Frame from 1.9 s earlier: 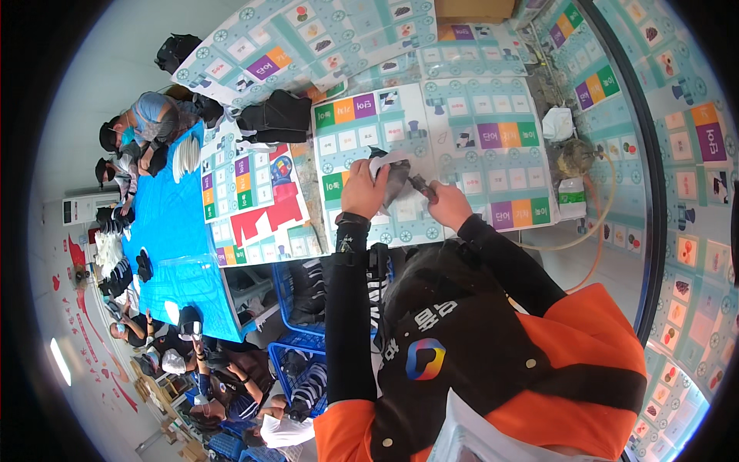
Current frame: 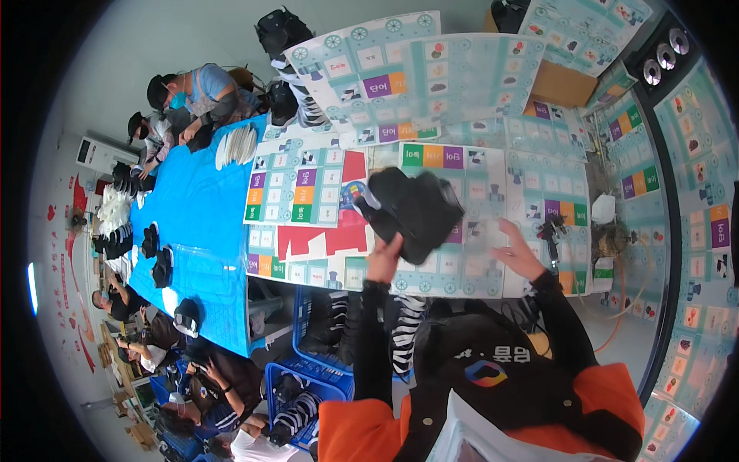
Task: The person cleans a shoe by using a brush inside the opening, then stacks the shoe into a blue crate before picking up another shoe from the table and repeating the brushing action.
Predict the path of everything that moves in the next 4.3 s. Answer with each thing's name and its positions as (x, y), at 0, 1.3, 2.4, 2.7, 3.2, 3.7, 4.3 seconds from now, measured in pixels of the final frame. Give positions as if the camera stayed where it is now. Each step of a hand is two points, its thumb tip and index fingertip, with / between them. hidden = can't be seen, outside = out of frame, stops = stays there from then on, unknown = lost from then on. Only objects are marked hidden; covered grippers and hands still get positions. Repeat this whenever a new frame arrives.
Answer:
black shoe upper with grey lining: (423, 215) (442, 289) (433, 287) (432, 279) (478, 285) (467, 251) (486, 242)
left hand: (398, 235)/(403, 226) (438, 282)/(431, 266) (413, 263)/(411, 260) (414, 263)/(411, 265) (475, 247)/(462, 244) (445, 262)/(428, 259) (485, 226)/(477, 224)
right hand: (494, 250)/(497, 227) (455, 263)/(450, 253) (460, 254)/(452, 247) (542, 317)/(491, 300) (495, 251)/(477, 236) (493, 231)/(492, 223) (547, 235)/(553, 225)

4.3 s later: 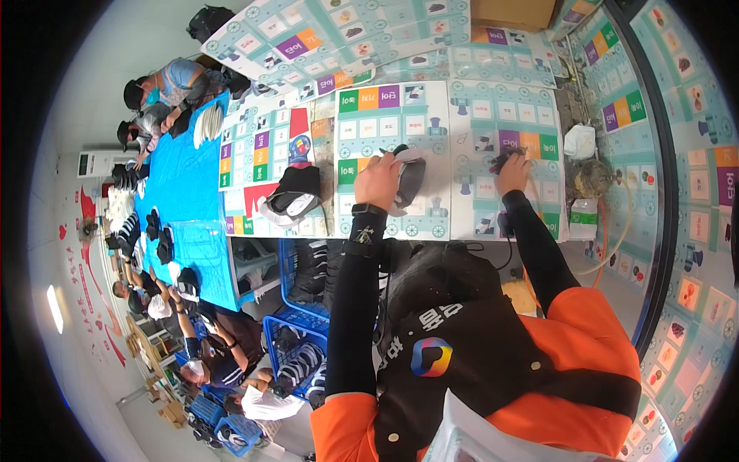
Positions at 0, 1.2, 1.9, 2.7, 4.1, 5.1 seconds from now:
spray gun with hose: (506, 162) (435, 190) (432, 195) (436, 187) (493, 161) hidden
black shoe upper with grey lining: (403, 179) (411, 179) (404, 181) (411, 174) (185, 182) (183, 164)
black shoe upper with grey lining: (291, 196) (291, 196) (291, 196) (291, 196) (291, 196) (330, 209)
left hand: (399, 162)/(392, 161) (401, 159)/(393, 158) (392, 176)/(385, 173) (399, 154)/(391, 152) (259, 205)/(238, 194) (295, 221)/(279, 212)
right hand: (508, 171)/(514, 159) (448, 197)/(445, 193) (442, 202)/(437, 196) (447, 195)/(445, 189) (495, 169)/(494, 161) (329, 215)/(319, 201)

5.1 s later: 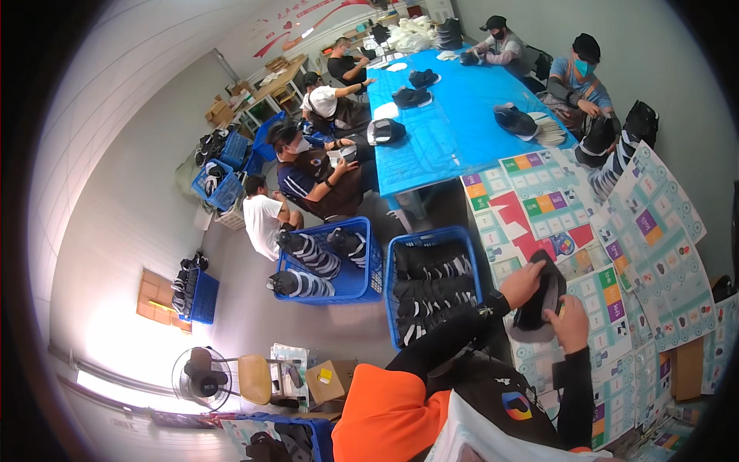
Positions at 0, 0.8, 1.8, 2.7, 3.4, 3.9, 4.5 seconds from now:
spray gun with hose: hidden (588, 410) hidden (579, 415) (578, 389) (571, 373) (571, 367)
black shoe upper with grey lining: (538, 299) (545, 349) (546, 341) (575, 355) (551, 334) stops
left hand: (537, 279)/(543, 262) (554, 327)/(560, 322) (568, 315)/(563, 318) (583, 341)/(579, 334) (581, 330)/(584, 326) stops
right hand: (553, 312)/(564, 302) (576, 334)/(576, 336) (576, 336)/(586, 319) (563, 416)/(581, 415) (562, 395)/(569, 386) (556, 377)/(557, 376) (555, 372)/(556, 370)

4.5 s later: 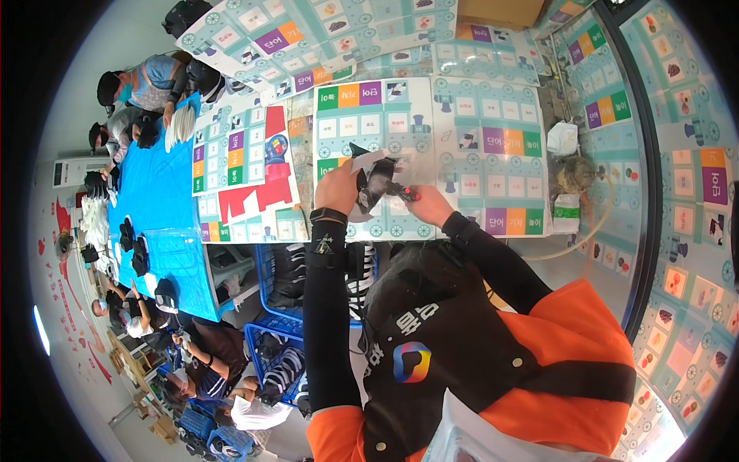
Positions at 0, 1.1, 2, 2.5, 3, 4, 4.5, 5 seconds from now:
spray gun with hose: (401, 192) (408, 188) (484, 162) (495, 166) stops
black shoe upper with grey lining: (373, 181) (375, 178) (358, 200) (121, 267) (153, 202) stops
left hand: (357, 171)/(352, 164) (362, 167)/(358, 161) (321, 215)/(313, 217) (194, 282)/(176, 291) (366, 327)/(367, 328) (379, 326)/(382, 324) (368, 308)/(366, 321) (372, 309)/(362, 314)
right hand: (407, 202)/(408, 196) (417, 200)/(418, 195) (477, 178)/(482, 167) (446, 162)/(438, 154) (371, 239)/(369, 239) (357, 259)/(359, 256) (345, 255)/(341, 241) (349, 265)/(353, 249)

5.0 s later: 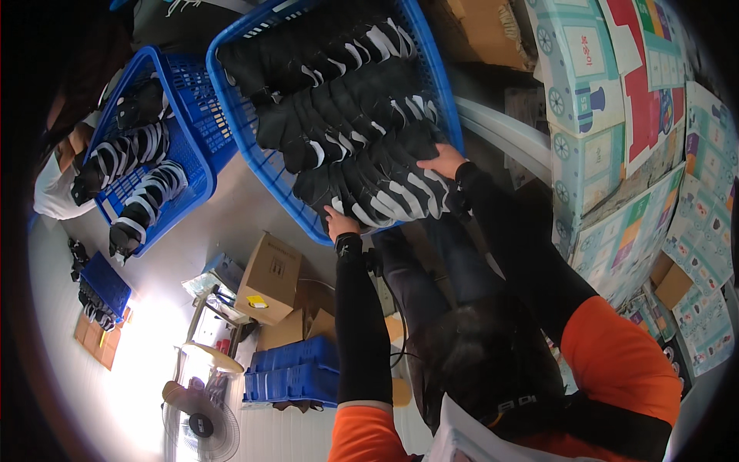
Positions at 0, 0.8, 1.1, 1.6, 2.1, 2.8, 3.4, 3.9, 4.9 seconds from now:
stack of black shoe uppers: (375, 185) (490, 167) (672, 130) (668, 130) (654, 89) (679, 112) (676, 105) stops
black shoe upper with grey lining: hidden hidden hidden hidden (589, 103) (521, 218) (589, 373) (590, 356) (614, 333)
left hand: (347, 218)/(324, 206) (411, 207)/(582, 60) unknown
right hand: (416, 166)/(429, 150) (477, 286)/(472, 244) (561, 221)/(561, 198) (594, 248)/(585, 236) (660, 175)/(683, 151) (632, 214)/(678, 181) (601, 367)/(630, 356) (605, 352)/(617, 343) (619, 335)/(621, 328)

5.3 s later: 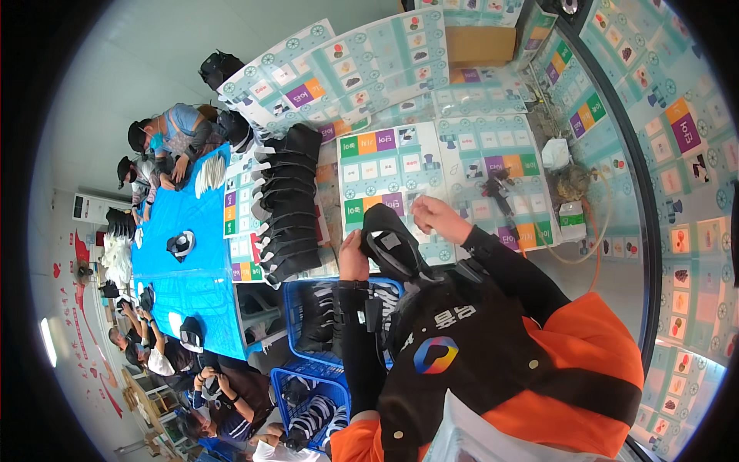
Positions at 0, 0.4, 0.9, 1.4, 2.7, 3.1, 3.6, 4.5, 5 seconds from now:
spray gun with hose: (497, 191) (497, 191) (497, 191) (497, 191) (497, 191) (497, 191) (497, 182) (453, 207) (451, 213)
black shoe upper with grey lining: (391, 239) (403, 245) (401, 242) (403, 226) (405, 205) (415, 197) (423, 200) stops
left hand: (357, 230)/(367, 227) (368, 232)/(378, 226) (372, 223)/(368, 211) (370, 237)/(362, 235) (380, 202)/(369, 198) (397, 188)/(386, 187) (415, 186)/(405, 190) (422, 187)/(412, 191) (420, 197)/(410, 200)
right hand: (414, 216)/(413, 215) (413, 225)/(414, 223) (411, 215)/(396, 203) (441, 202)/(444, 201) (440, 195)/(443, 196) (468, 204)/(468, 195) (495, 195)/(499, 186) (458, 218)/(456, 218) (457, 221)/(454, 220)

